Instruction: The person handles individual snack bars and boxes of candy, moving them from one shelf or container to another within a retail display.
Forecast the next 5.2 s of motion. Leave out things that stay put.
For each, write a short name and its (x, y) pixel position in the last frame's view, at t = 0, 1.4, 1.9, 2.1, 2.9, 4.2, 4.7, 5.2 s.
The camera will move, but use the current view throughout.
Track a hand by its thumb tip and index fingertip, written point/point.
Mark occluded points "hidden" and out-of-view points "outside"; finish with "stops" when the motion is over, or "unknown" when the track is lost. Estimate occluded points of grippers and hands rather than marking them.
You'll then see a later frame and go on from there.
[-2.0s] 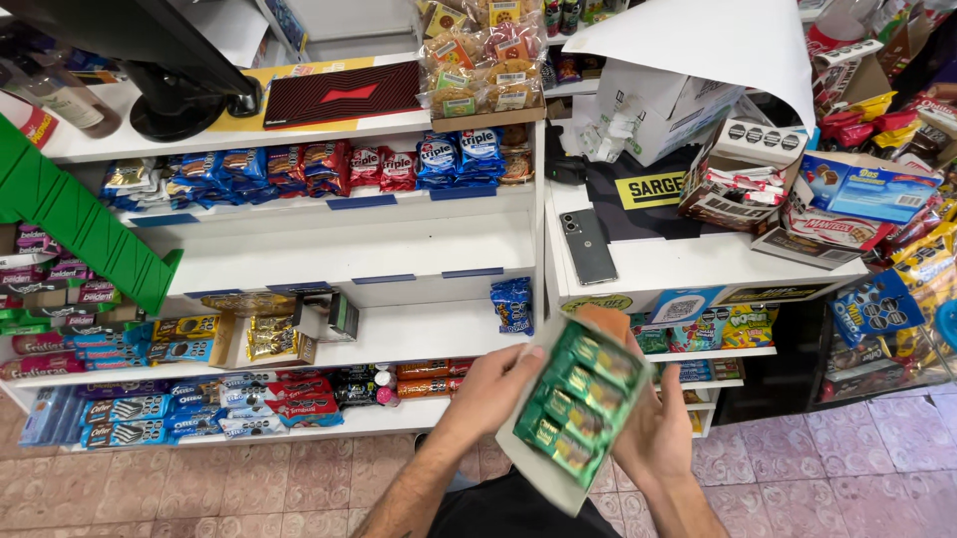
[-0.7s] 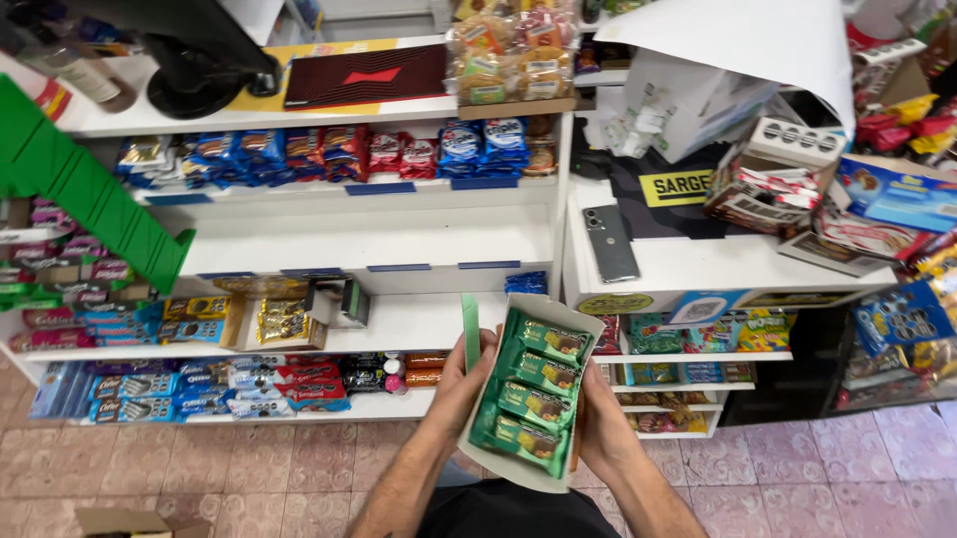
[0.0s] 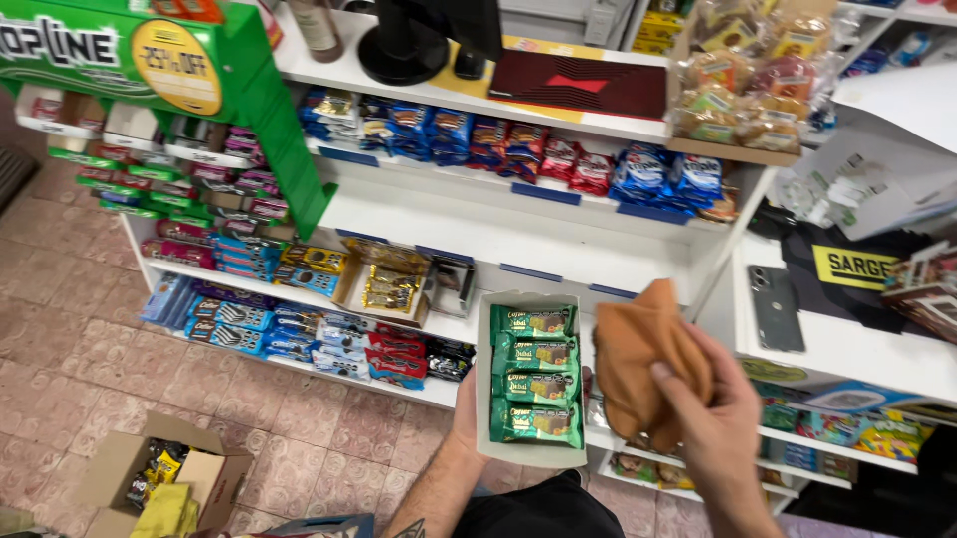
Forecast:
green box of snack bars: (532, 378) (463, 301) (450, 308) (458, 333) (501, 353) (491, 315) stops
orange cleaning cloth: (649, 363) (458, 350) (450, 339) (557, 387) (540, 413) (509, 373) (497, 370) (473, 454)
light green cardboard strip: hidden (435, 302) (418, 272) (422, 290) (426, 362) (341, 439) (334, 441) (419, 416)
left hand: (484, 365)/(556, 357) (419, 282)/(462, 296) (407, 284)/(466, 299) (419, 310)/(463, 323) (439, 376)/(452, 380) (353, 438)/(371, 445) (348, 442)/(366, 444) (413, 408)/(432, 441)
right hand: (658, 380)/(679, 331) (473, 354)/(457, 358) (461, 369)/(447, 366) (538, 338)/(556, 383) (520, 376)/(526, 384) (495, 332)/(507, 350) (485, 348)/(519, 349) (460, 427)/(456, 427)

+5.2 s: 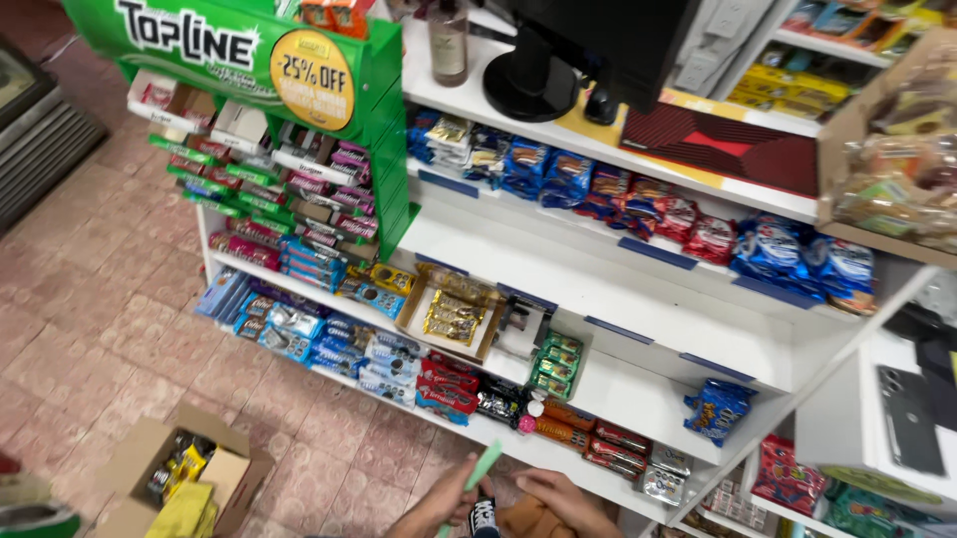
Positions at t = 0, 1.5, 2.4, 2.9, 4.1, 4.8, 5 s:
orange cleaning cloth: (531, 520) outside outside (896, 522) (831, 520) outside (850, 533)
light green cardboard strip: (480, 471) outside outside stops
left hand: (471, 459)/(488, 499) outside outside/(869, 482) (893, 526)/(875, 500) (828, 525)/(812, 503) outside/(841, 525) outside/(832, 518)
right hand: (520, 488)/(512, 485) outside (902, 480)/(884, 496) outside outside outside outside

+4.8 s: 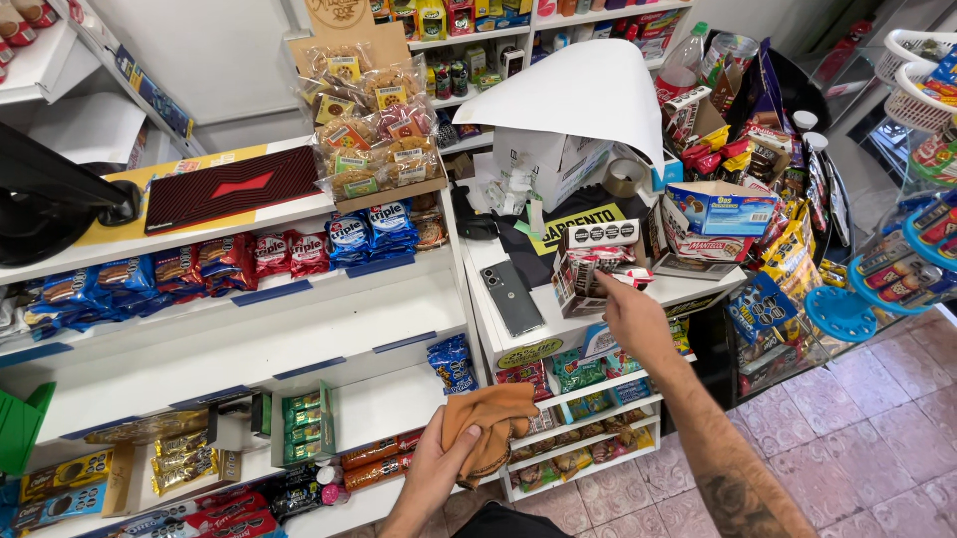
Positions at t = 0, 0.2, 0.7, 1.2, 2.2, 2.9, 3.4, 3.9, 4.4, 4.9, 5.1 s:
orange cleaning cloth: (487, 426) (477, 421) (465, 420) (465, 419) (450, 425) (518, 361) (565, 317) (556, 303) (510, 275) (513, 294) (515, 301)
left hand: (476, 433)/(478, 417) (466, 431)/(469, 417) (453, 428)/(456, 418) (454, 427)/(456, 418) (449, 435)/(447, 423) (601, 288)/(603, 273) (587, 282)/(594, 285) (582, 273)/(576, 262) (585, 279)/(584, 278) (594, 307)/(587, 273) (595, 303)/(586, 277)
right hand: (611, 308)/(600, 278) (616, 300)/(612, 288) (640, 314)/(626, 273) (614, 288)/(598, 266) (629, 276)/(617, 254) (627, 279)/(615, 260) (604, 259)/(596, 258) (586, 267)/(579, 260) (621, 293)/(619, 295) (622, 303)/(609, 268) (615, 306)/(603, 280)

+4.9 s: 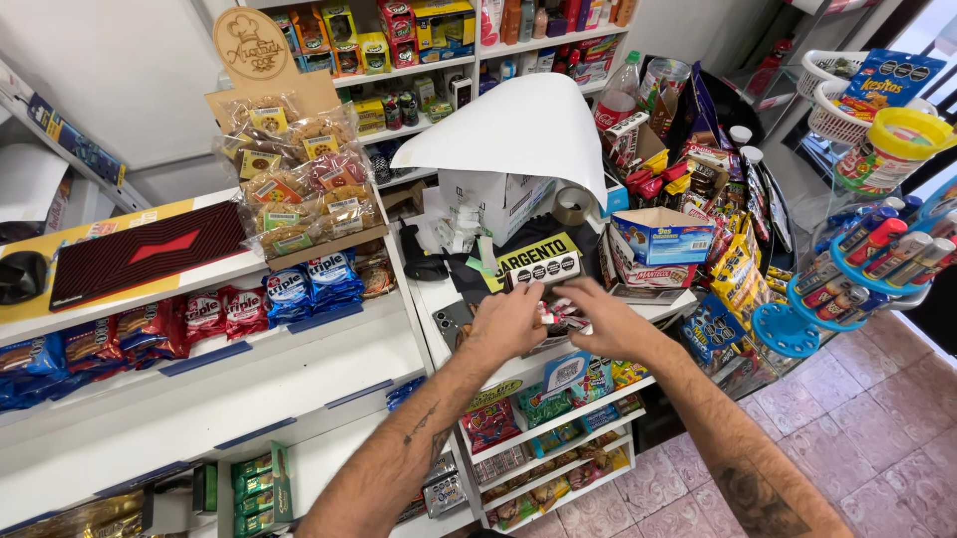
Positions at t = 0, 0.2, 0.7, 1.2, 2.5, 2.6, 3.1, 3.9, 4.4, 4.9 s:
orange cleaning cloth: (465, 335) (468, 341) (470, 350) (472, 360) (467, 363) (469, 362) (522, 353) (521, 347) (521, 345) (507, 363)
left hand: (547, 341)/(538, 307) (548, 337)/(538, 311) (554, 341)/(543, 315) (543, 360)/(544, 326) (540, 359)/(539, 326) (539, 359)/(540, 323) (534, 365)/(536, 322) (527, 359)/(536, 325) stops
right hand: (573, 339)/(557, 303) (566, 342)/(553, 315) (562, 343)/(552, 322) (588, 339)/(580, 327) (592, 338)/(585, 328) (592, 345)/(581, 335) (562, 293)/(560, 282) (565, 269)/(554, 259) (555, 283)/(556, 274) (548, 284)/(548, 265)

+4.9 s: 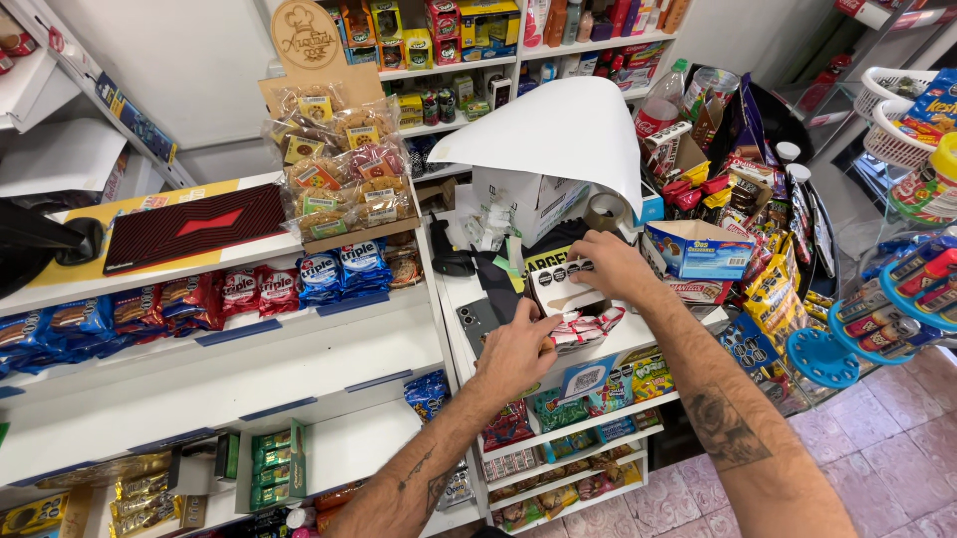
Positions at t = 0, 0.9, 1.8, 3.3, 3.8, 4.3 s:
orange cleaning cloth: (528, 363) (497, 398) (655, 474) (350, 420) outside outside
brown Hamlet box of red and white chocolate bars: (576, 306) (566, 310) (577, 309) outside outside outside
left hand: (548, 361)/(560, 332) (496, 349)/(493, 348) (562, 361)/(533, 284) outside outside outside
right hand: (574, 288)/(576, 270) (591, 316)/(589, 291) (655, 492)/(661, 468) (361, 478)/(349, 405) outside outside

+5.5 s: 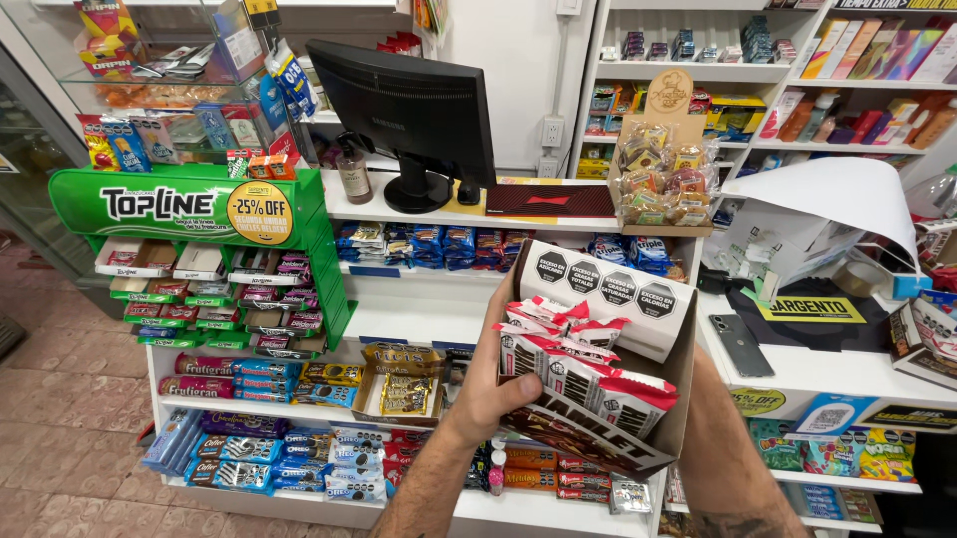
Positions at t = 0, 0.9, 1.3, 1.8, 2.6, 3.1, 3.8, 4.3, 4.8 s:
green box of snack bars: hidden hidden hidden (507, 378) (504, 389) (506, 404) stops
orange cleaning cloth: hidden (510, 269) (484, 393) (507, 404) (522, 407) (627, 337) (620, 400) (620, 432) (574, 480)
brown Hamlet box of red and white chocolate bars: (595, 354) (582, 340) (562, 373) (633, 381) (815, 464) (685, 371) (655, 348) (633, 369) (614, 416)
left hand: (546, 394)/(526, 271) (511, 356)/(502, 277) (484, 328)/(512, 333) (486, 381)/(502, 382) (506, 418)/(504, 416) (620, 370)/(595, 363) (616, 337)/(615, 339) (588, 360)/(569, 370) (549, 445)/(556, 450)
right hand: (651, 279)/(610, 268) (642, 340)/(602, 330) (621, 358)/(591, 350) (696, 382)/(662, 361) (893, 474)/(856, 448) (739, 358)/(704, 356) (717, 336)/(677, 341) (673, 357)/(665, 353) (656, 421)/(651, 430)

